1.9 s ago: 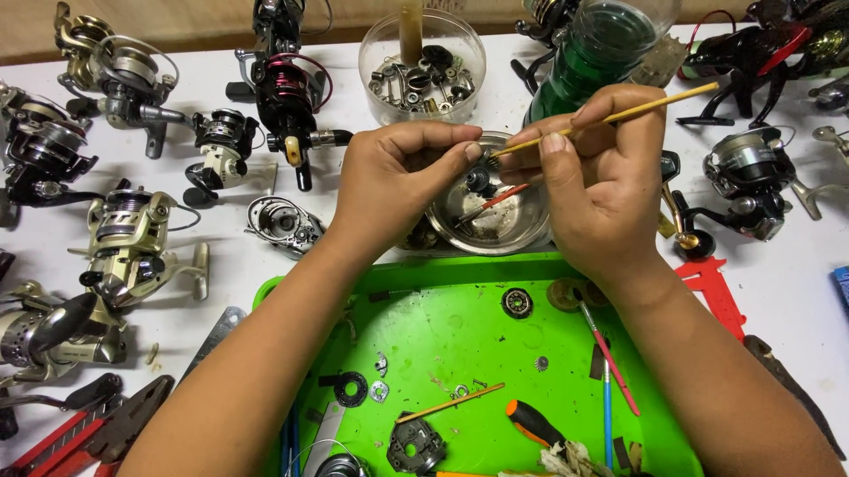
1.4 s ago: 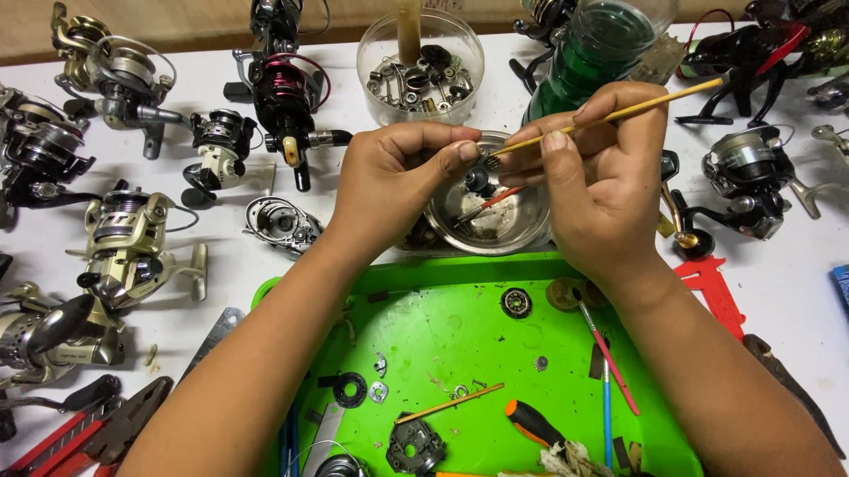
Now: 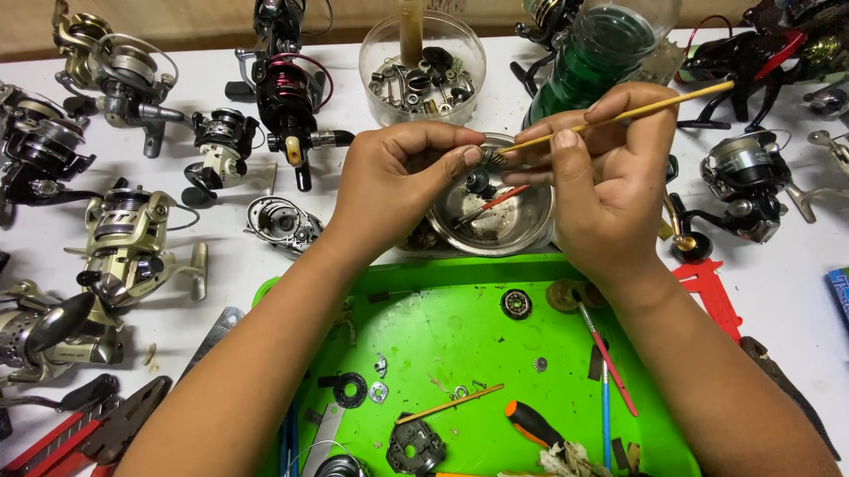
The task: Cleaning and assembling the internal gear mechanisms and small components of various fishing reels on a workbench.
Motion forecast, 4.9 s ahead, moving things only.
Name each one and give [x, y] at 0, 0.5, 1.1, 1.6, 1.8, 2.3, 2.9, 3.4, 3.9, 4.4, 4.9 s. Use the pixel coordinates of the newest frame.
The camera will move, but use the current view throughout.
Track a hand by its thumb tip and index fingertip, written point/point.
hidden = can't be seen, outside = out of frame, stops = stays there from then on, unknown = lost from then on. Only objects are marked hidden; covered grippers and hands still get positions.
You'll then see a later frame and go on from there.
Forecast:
long wooden skewer: [616, 118] [616, 120] [609, 125] [612, 125] [614, 126] [610, 128] [613, 129] [606, 139] [616, 128] stops
right hand: [564, 129]/[598, 119] [567, 133]/[598, 122] [559, 138]/[591, 126] [561, 137]/[593, 126] [560, 140]/[595, 127] [557, 139]/[590, 128] [560, 141]/[596, 128] [555, 149]/[587, 134] [563, 140]/[599, 127] [573, 139]/[608, 124] [566, 138]/[603, 126]

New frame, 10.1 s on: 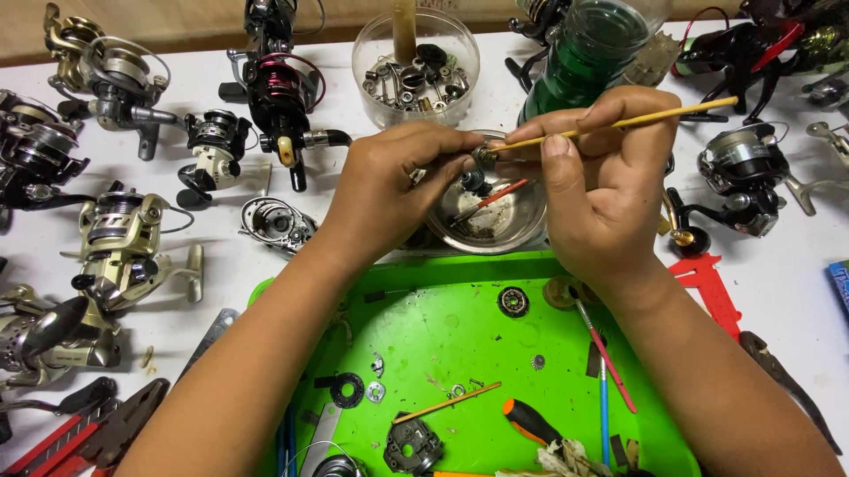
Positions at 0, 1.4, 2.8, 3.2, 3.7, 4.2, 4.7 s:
long wooden skewer: [612, 125] [568, 121] hidden [533, 458] [511, 361] stops
small metal pinion gear: [483, 158] [464, 154] hidden [461, 150] [456, 141] [451, 141] [462, 159]
red-handled small paintbrush: [515, 187] [515, 187] [515, 187] [515, 187] [515, 187] [519, 188] [513, 205]
left hand: [471, 164]/[479, 142] [454, 168]/[453, 155] [441, 155]/[431, 155] [451, 160]/[451, 145] [441, 146]/[449, 130] [438, 142]/[438, 137] [445, 154]/[453, 146]
right hand: [555, 137]/[594, 122] [531, 156]/[526, 143] outside outside [558, 363]/[549, 336] [544, 185]/[541, 171] [526, 181]/[530, 175]

